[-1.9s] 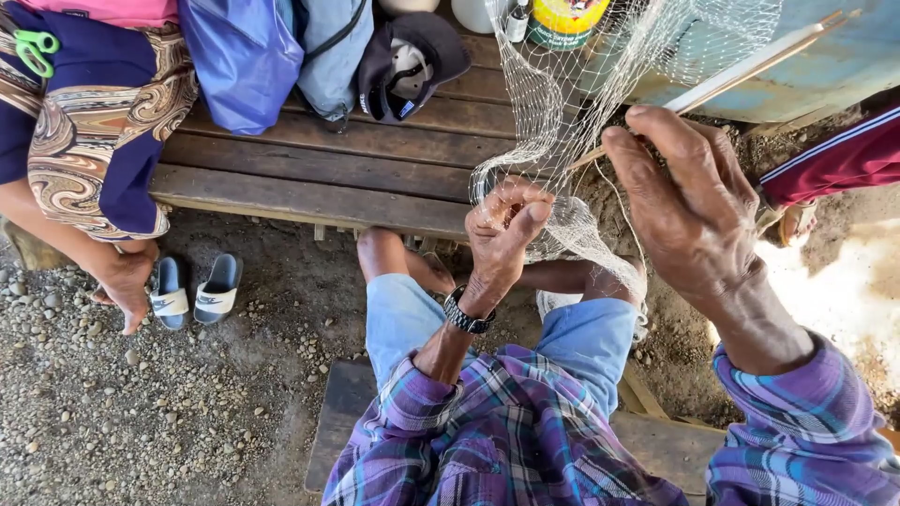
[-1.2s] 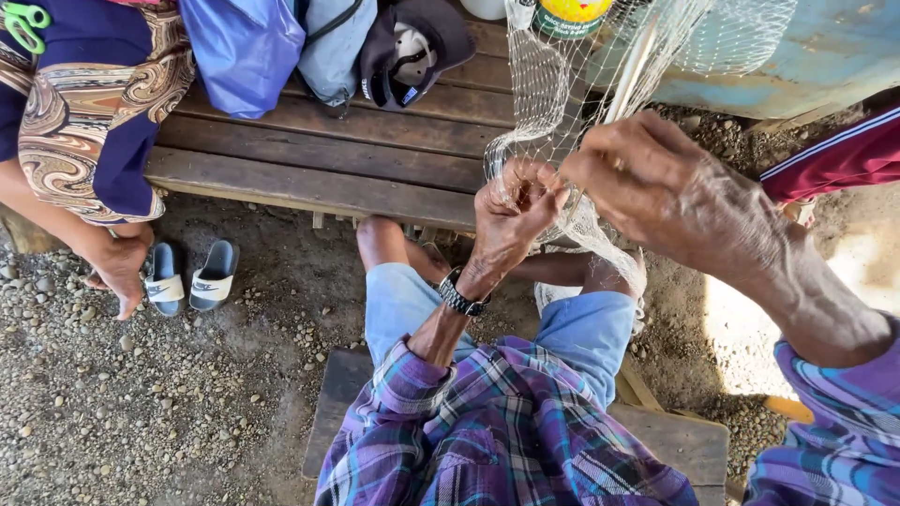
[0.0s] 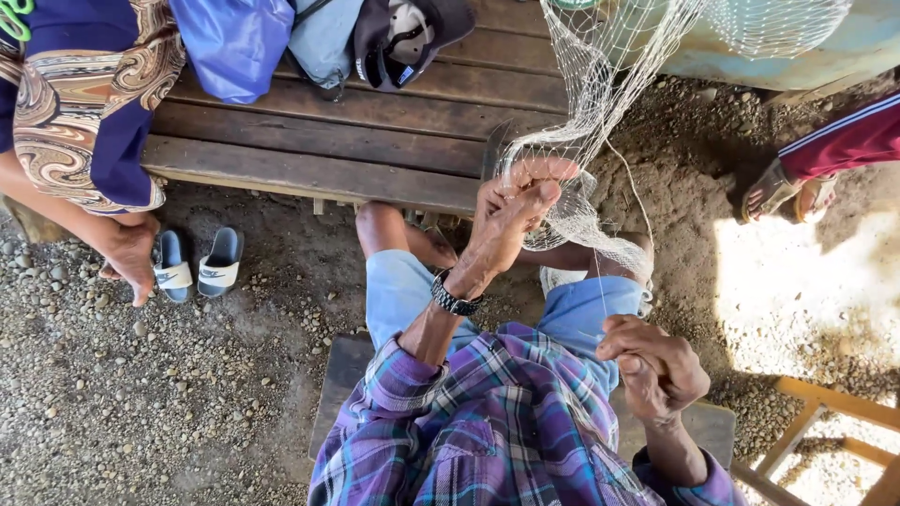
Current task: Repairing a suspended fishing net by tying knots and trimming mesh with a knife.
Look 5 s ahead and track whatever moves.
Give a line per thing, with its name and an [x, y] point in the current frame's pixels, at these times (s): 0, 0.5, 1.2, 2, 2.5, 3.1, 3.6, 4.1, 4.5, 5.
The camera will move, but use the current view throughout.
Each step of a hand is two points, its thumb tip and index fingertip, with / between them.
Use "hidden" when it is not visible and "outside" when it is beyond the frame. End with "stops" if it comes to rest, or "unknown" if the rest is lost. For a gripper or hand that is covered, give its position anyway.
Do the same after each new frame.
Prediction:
left hand: [548, 193]/[573, 171] [551, 199]/[565, 183] [569, 212]/[572, 185] [578, 183]/[572, 172] [574, 178]/[569, 172] [575, 187]/[575, 177] [549, 189]/[566, 175] [563, 203]/[581, 186] [575, 213]/[583, 193] [581, 200]/[576, 181]
right hand: [628, 365]/[623, 348] [590, 372]/[580, 361] [521, 306]/[518, 294] [602, 277]/[588, 258] [609, 172]/[602, 166] [537, 352]/[524, 333] [538, 352]/[525, 336] [505, 360]/[493, 344] [496, 343]/[497, 323] [508, 343]/[510, 330]

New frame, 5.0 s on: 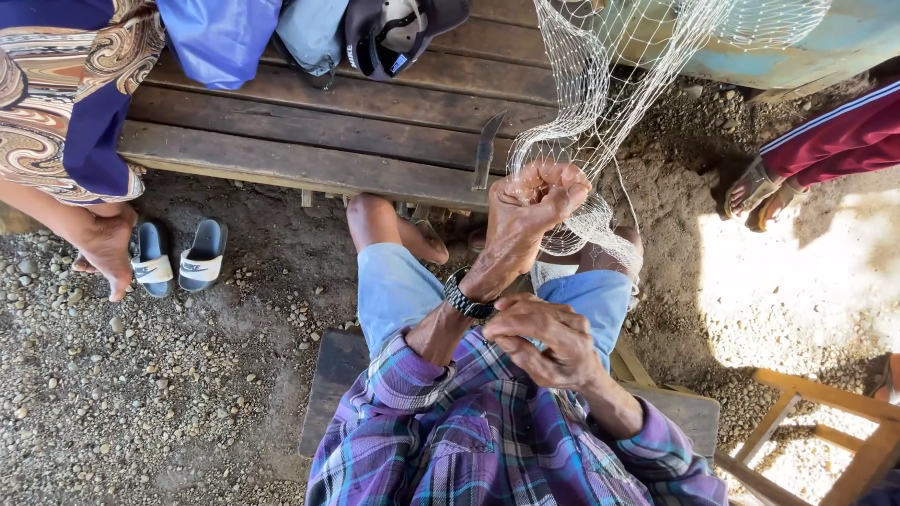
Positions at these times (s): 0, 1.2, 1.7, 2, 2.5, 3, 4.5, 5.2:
white fishing net: [596, 110] [600, 107] [611, 105] [621, 109] [614, 111] [607, 110] [629, 127] [625, 122]
long wooden netting needle: hidden hidden [651, 236] [748, 161] [730, 134] [656, 153] hidden hidden
left hand: [587, 195]/[581, 176] [585, 182]/[583, 171] [587, 181]/[583, 180] [593, 185]/[584, 181] [588, 183]/[586, 182] [588, 181]/[589, 178] [618, 217]/[624, 212] [601, 207]/[613, 199]
right hand: [513, 339]/[516, 325] [592, 182]/[591, 165] [594, 289]/[594, 288] [637, 196]/[641, 196] [631, 170]/[625, 167] [646, 209]/[626, 218] [584, 413]/[565, 396] [632, 355]/[607, 351]

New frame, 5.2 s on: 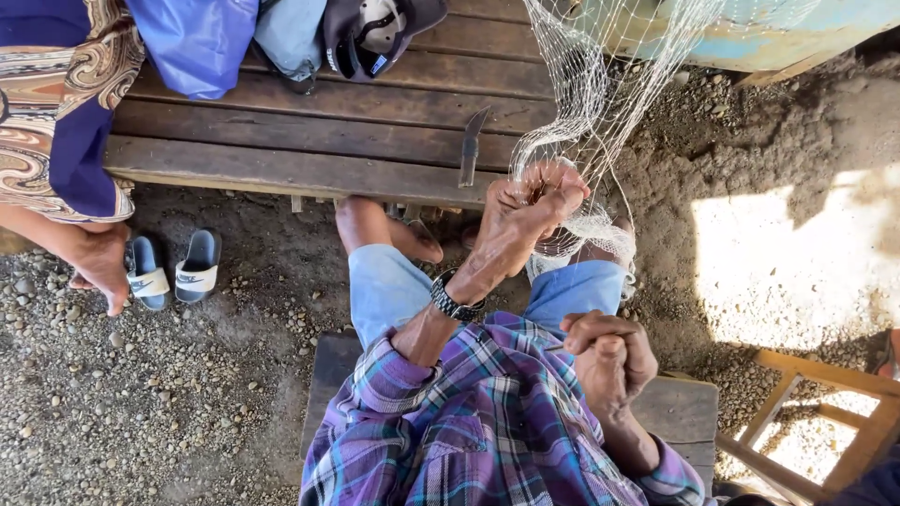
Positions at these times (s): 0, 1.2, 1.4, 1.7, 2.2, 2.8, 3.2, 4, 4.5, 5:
white fishing net: [591, 112] [576, 110] [571, 113] [567, 112] [568, 98] [569, 88] [576, 80] [578, 75] [561, 68] [563, 67]
long wooden netting needle: hidden hidden hidden [605, 329] [622, 273] [600, 179] [612, 173] [587, 184] [665, 198] hidden
left hand: [571, 199]/[586, 190] [537, 171]/[540, 199] [533, 177]/[535, 199] [540, 181]/[539, 200] [572, 178]/[562, 171] [570, 175]/[560, 160] [577, 165]/[563, 147] [575, 164]/[559, 140] [543, 151]/[552, 145] [533, 146]/[547, 141]
right hand: [610, 345]/[587, 342] [609, 330]/[581, 316] [614, 333]/[586, 316] [628, 319]/[600, 306] [645, 253]/[618, 250] [576, 152]/[579, 160] [574, 142]/[582, 154] [584, 141]/[579, 154] [699, 188]/[623, 149] [585, 182]/[582, 138]

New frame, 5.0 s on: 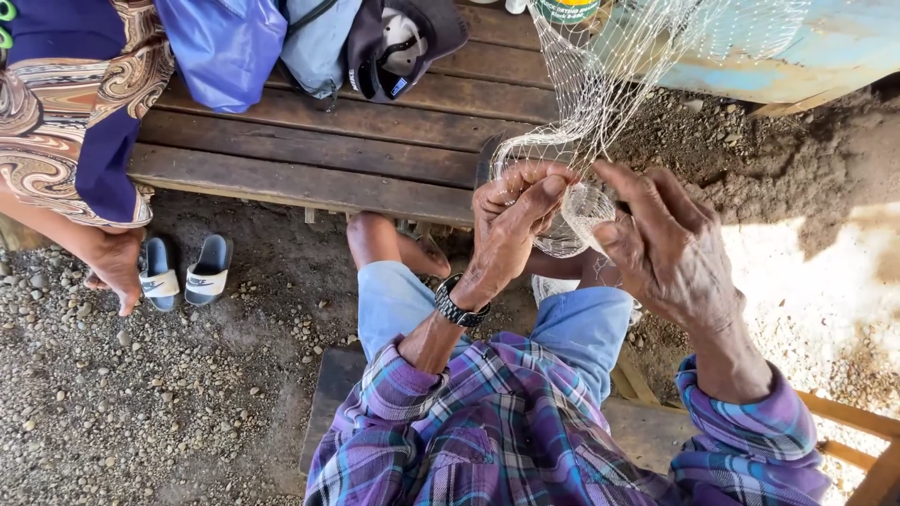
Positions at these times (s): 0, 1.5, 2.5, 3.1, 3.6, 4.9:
white fishing net: [591, 110] [595, 112] [584, 126] [581, 136] [582, 138] [578, 144]
long wooden netting needle: hidden [634, 199] [641, 199] [626, 211] [626, 214] [643, 219]
left hand: [557, 183]/[570, 179] [565, 186]/[574, 180] [557, 213]/[565, 201] [548, 224]/[558, 213] [547, 236]/[558, 210] [546, 232]/[557, 218]
right hand: [605, 218]/[603, 173] [614, 202]/[605, 188] [592, 193]/[593, 190] [582, 209]/[581, 204] [591, 201]/[584, 207] [586, 197]/[587, 210]

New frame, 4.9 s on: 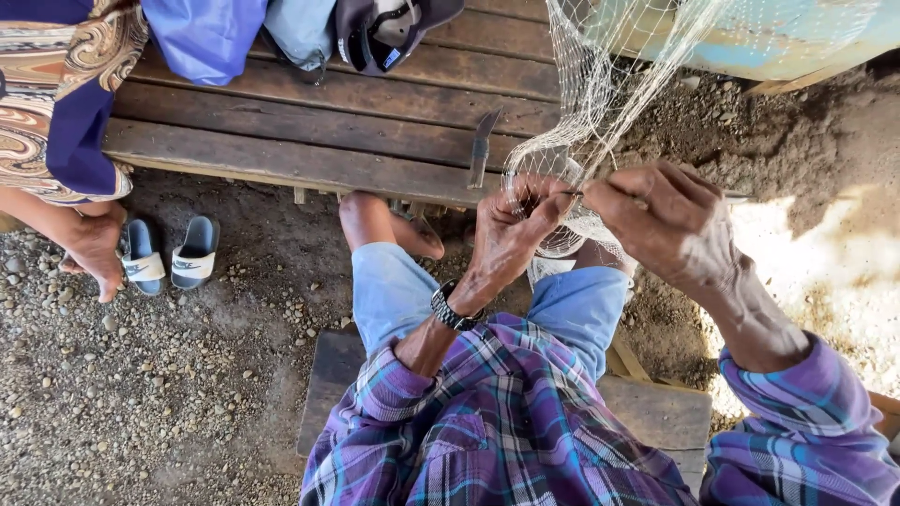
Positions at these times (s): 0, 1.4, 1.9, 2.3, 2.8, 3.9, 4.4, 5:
white fishing net: [593, 112] [623, 82] [635, 101] [636, 102] [628, 112] [623, 109] [627, 108] [626, 118]
long wooden netting needle: [658, 194] [805, 291] [767, 301] [765, 298] [758, 298] [744, 313] [739, 328] [726, 329]
left hand: [557, 208]/[568, 193] [570, 169]/[588, 169] [589, 191]/[604, 196] [587, 190]/[594, 205] [587, 202]/[583, 213] [560, 192]/[579, 192] [578, 178]/[589, 170] [579, 196]/[586, 200]
right hand: [599, 171]/[600, 184] [813, 299]/[806, 278] [783, 292]/[781, 279] [788, 293]/[783, 280] [779, 293]/[776, 280] [753, 307]/[751, 296] [749, 322]/[745, 310] [733, 331]/[738, 319]

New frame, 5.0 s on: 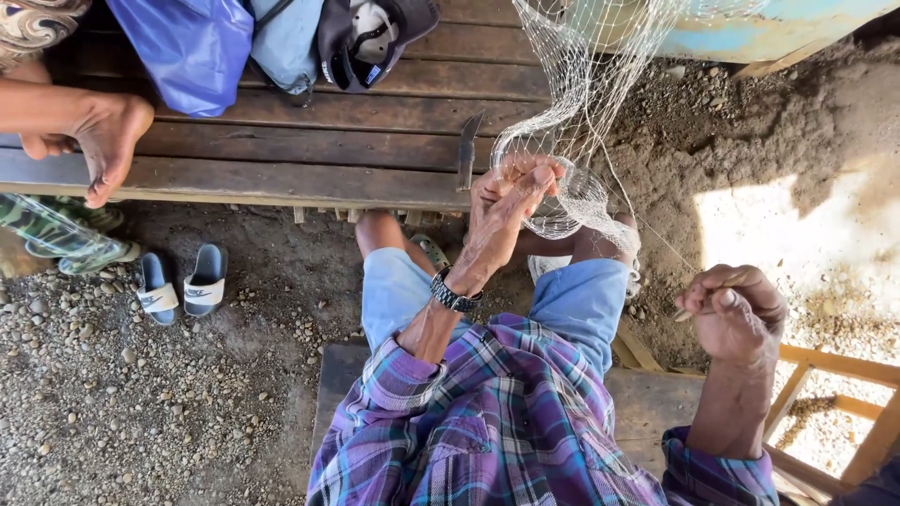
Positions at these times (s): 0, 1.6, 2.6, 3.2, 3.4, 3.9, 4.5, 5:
white fishing net: [579, 104] [572, 106] [578, 96] [557, 95] [566, 94] [547, 81] [556, 80] [565, 85]
long wooden netting needle: [710, 302] hidden [615, 187] [598, 303] [620, 295] [684, 271] [595, 220] [571, 219]
left hand: [545, 182]/[554, 186] [569, 212]/[556, 181] [563, 173]/[555, 174] [547, 184]/[552, 168] [496, 175]/[546, 161] [508, 152]/[522, 140] [521, 150]/[534, 150] [534, 167]/[544, 163]
right hand: [718, 304]/[719, 290] [469, 366]/[448, 338] [591, 161]/[589, 148] [606, 348]/[592, 351] [595, 340]/[555, 345] [713, 254]/[697, 253] [588, 214]/[585, 207] [574, 208]/[577, 205]

